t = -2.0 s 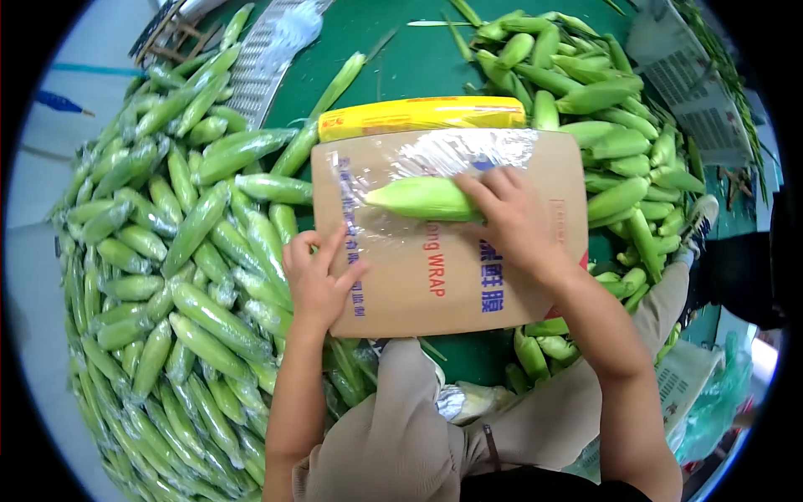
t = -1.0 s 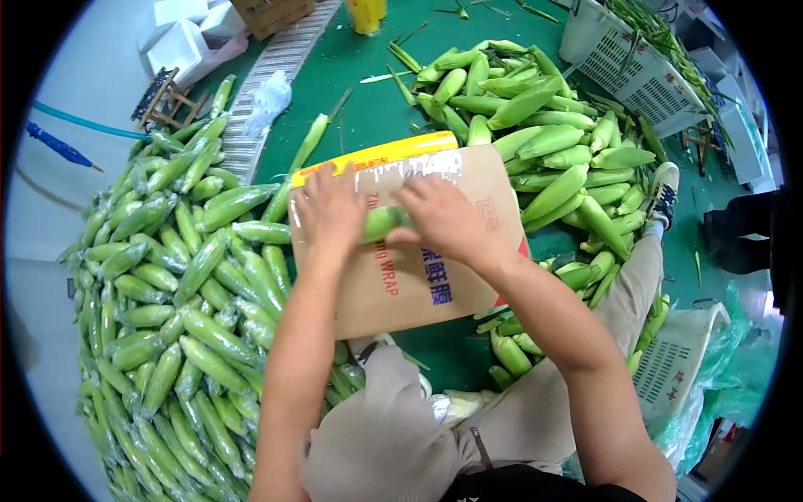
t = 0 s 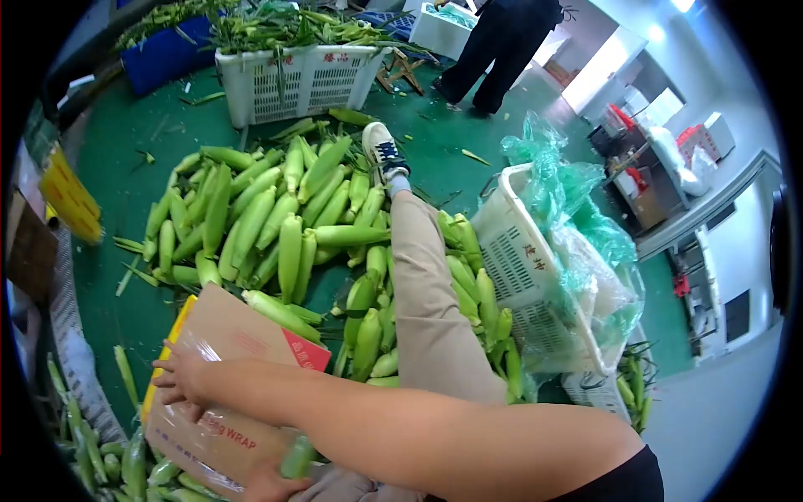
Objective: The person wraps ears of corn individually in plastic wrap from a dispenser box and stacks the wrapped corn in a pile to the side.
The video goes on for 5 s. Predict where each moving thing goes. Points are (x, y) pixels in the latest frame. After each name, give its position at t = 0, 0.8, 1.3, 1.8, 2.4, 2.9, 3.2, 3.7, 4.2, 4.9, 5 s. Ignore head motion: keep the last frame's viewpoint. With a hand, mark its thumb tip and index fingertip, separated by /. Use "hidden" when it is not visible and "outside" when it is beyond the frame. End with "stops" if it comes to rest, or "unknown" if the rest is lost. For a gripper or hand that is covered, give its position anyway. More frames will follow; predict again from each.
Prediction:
green ear of corn: (295, 461) (275, 441) hidden hidden hidden hidden hidden hidden hidden hidden hidden
green ear of corn: hidden hidden hidden hidden hidden hidden hidden hidden hidden (350, 289) (277, 292)
left hand: (282, 469)/(268, 449) (278, 472)/(256, 456) outside outside outside outside outside/(308, 501) outside outside (235, 456)/(198, 443) (236, 454)/(201, 442)
right hand: (195, 424)/(163, 404) (292, 377)/(279, 386) (331, 444)/(321, 451) (396, 325)/(392, 325) (518, 252)/(511, 243) (584, 408)/(565, 387) (566, 458)/(552, 444) (416, 437)/(384, 434) (413, 418)/(391, 414) (384, 291)/(360, 268) (319, 308)/(290, 275)

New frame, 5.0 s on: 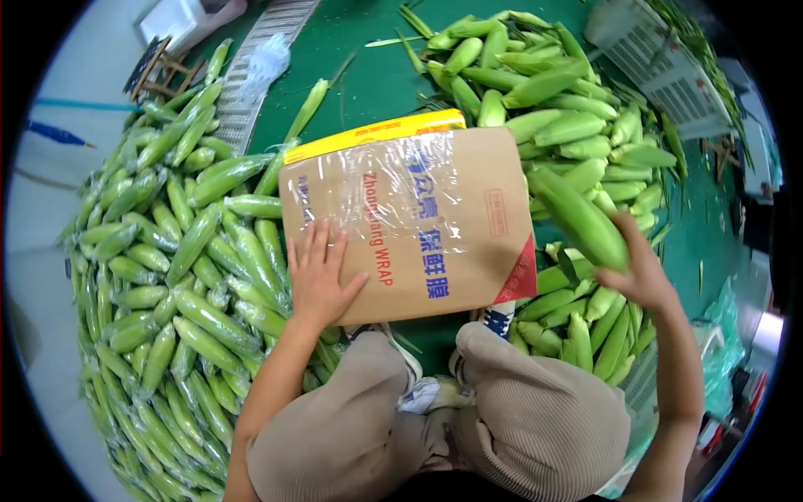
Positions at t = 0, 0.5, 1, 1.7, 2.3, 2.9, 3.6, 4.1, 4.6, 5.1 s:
green ear of corn: (580, 220) (381, 185) (385, 194) (379, 249) (376, 157) (421, 332) (420, 270) (430, 246) hidden hidden
left hand: (358, 273)/(339, 233) (372, 212)/(373, 168) (376, 222)/(379, 173) (329, 248)/(329, 233) (374, 181)/(377, 137) (400, 357)/(425, 326) (398, 298)/(398, 235) (420, 285)/(385, 218) (311, 220)/(296, 194) (385, 265)/(377, 226)
right hand: (596, 275)/(602, 222) (467, 233)/(442, 183) (438, 200)/(434, 182) (430, 262)/(412, 227) (385, 185)/(381, 141) (370, 227)/(345, 207) (479, 206)/(467, 205) (400, 273)/(378, 275) (573, 221)/(580, 207) (576, 301)/(580, 259)

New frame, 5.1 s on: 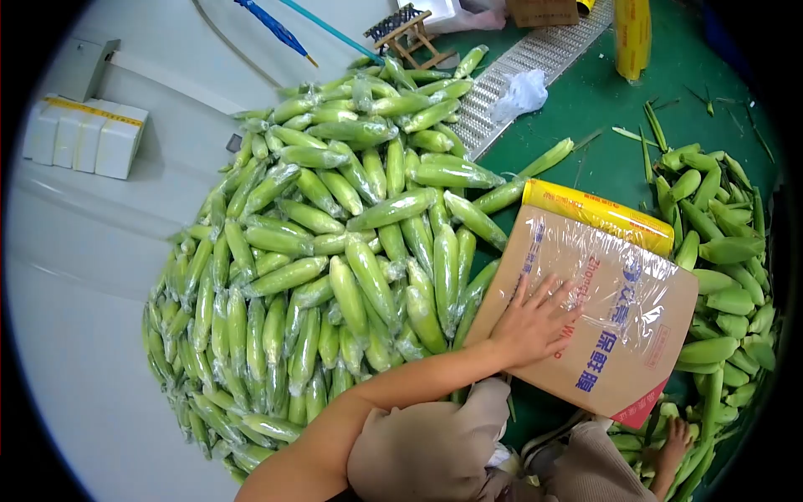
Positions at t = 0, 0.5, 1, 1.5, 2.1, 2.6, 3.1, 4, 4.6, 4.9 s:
green ear of corn: hidden (695, 409) (609, 263) (627, 280) (601, 268) (573, 336) (610, 256) (527, 444) (600, 310) (460, 192)
left hand: (567, 340)/(581, 306) (564, 340)/(579, 309) (580, 316)/(595, 288) (602, 290)/(629, 264) (548, 296)/(549, 258) (549, 336)/(551, 314) (603, 267)/(618, 236) (498, 453)/(524, 443) (613, 339)/(617, 304) (489, 208)/(502, 189)
right hand: (647, 453)/(674, 419) (694, 446)/(718, 414) (632, 294)/(640, 259) (649, 347)/(651, 332) (624, 306)/(634, 272) (593, 368)/(595, 327) (603, 285)/(613, 258) (584, 334)/(584, 294) (601, 401)/(607, 333) (660, 347)/(663, 319)

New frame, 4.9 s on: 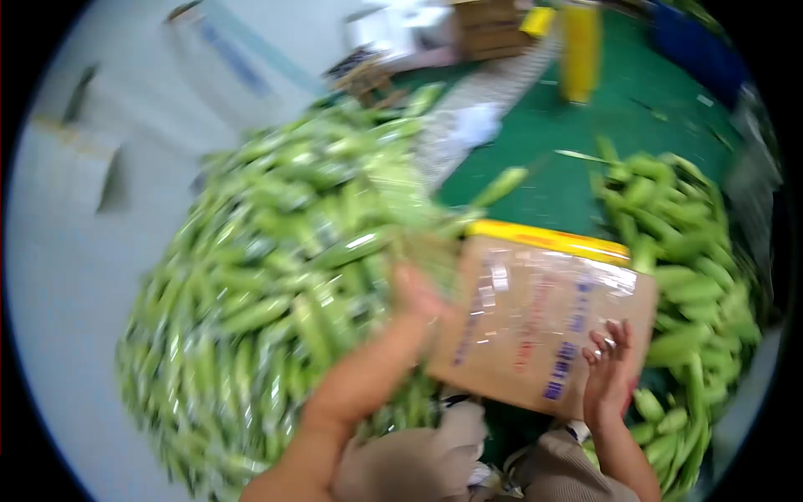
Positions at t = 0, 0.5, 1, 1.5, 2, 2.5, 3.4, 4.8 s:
green ear of corn: (679, 341) (679, 341) (700, 337) (553, 295) (553, 299) (548, 290) (547, 270) (531, 406)
left hand: (434, 238)/(447, 221) (523, 339)/(533, 307) (523, 347)/(533, 317) (550, 320)/(566, 285) (548, 318)/(565, 285) (479, 315)/(479, 297) (554, 292)/(572, 262) (513, 396)/(540, 346)
right hand: (620, 345)/(621, 320) (657, 396)/(672, 375) (686, 363)/(705, 338) (569, 318)/(578, 283) (611, 334)/(610, 322) (568, 318)/(574, 284) (556, 294)/(570, 263) (566, 425)/(565, 394)

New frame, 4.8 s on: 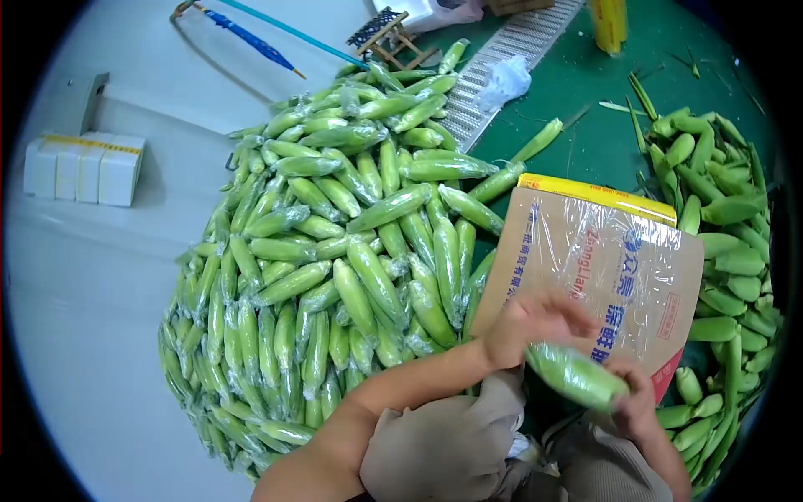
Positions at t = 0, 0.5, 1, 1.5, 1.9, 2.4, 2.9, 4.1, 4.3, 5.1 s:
green ear of corn: (575, 376) (298, 143) hidden hidden hidden hidden hidden hidden hidden hidden
green ear of corn: (713, 328) (713, 328) (714, 332) (579, 263) (602, 273) (597, 270) (598, 258) (588, 323) (570, 377) (567, 323)
left hand: (556, 366)/(587, 310) (328, 149)/(351, 136) (563, 307)/(574, 275) (594, 288)/(601, 245) (586, 288)/(606, 249) (588, 292)/(610, 248) (530, 268)/(530, 260) (561, 338)/(591, 309) (546, 396)/(572, 363) (501, 285)/(537, 259)
right hand: (608, 401)/(610, 366) (708, 327)/(704, 313) (719, 344)/(727, 318) (597, 299)/(611, 263) (647, 349)/(649, 310) (620, 293)/(626, 257) (617, 301)/(623, 255) (576, 292)/(574, 252) (553, 298)/(543, 255) (567, 375)/(585, 314)

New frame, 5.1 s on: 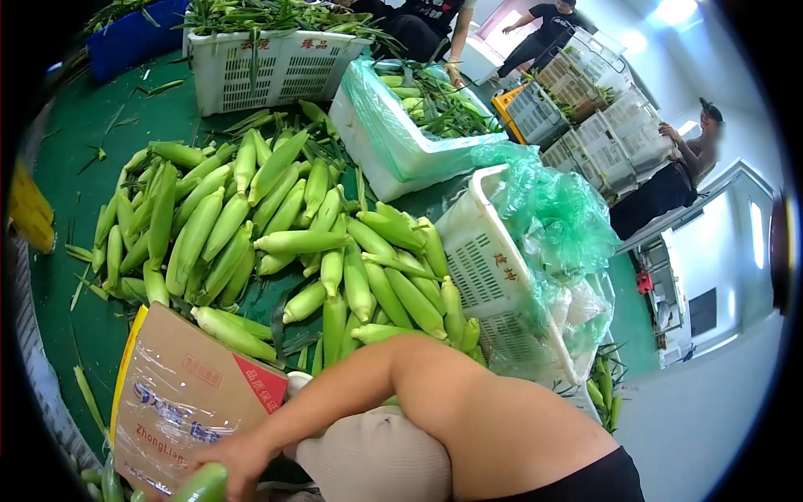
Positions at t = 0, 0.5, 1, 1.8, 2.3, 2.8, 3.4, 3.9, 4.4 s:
green ear of corn: (305, 301) hidden hidden (211, 301) (151, 446) (162, 424) (169, 450) (161, 449) (156, 442)
right hand: (240, 498)/(190, 471) (217, 319)/(211, 307) (313, 315)/(293, 289) (201, 314)/(200, 262) (164, 439)/(142, 442) (228, 424)/(217, 418) (197, 458)/(161, 422) (180, 437)/(162, 412) (193, 417)/(179, 397)

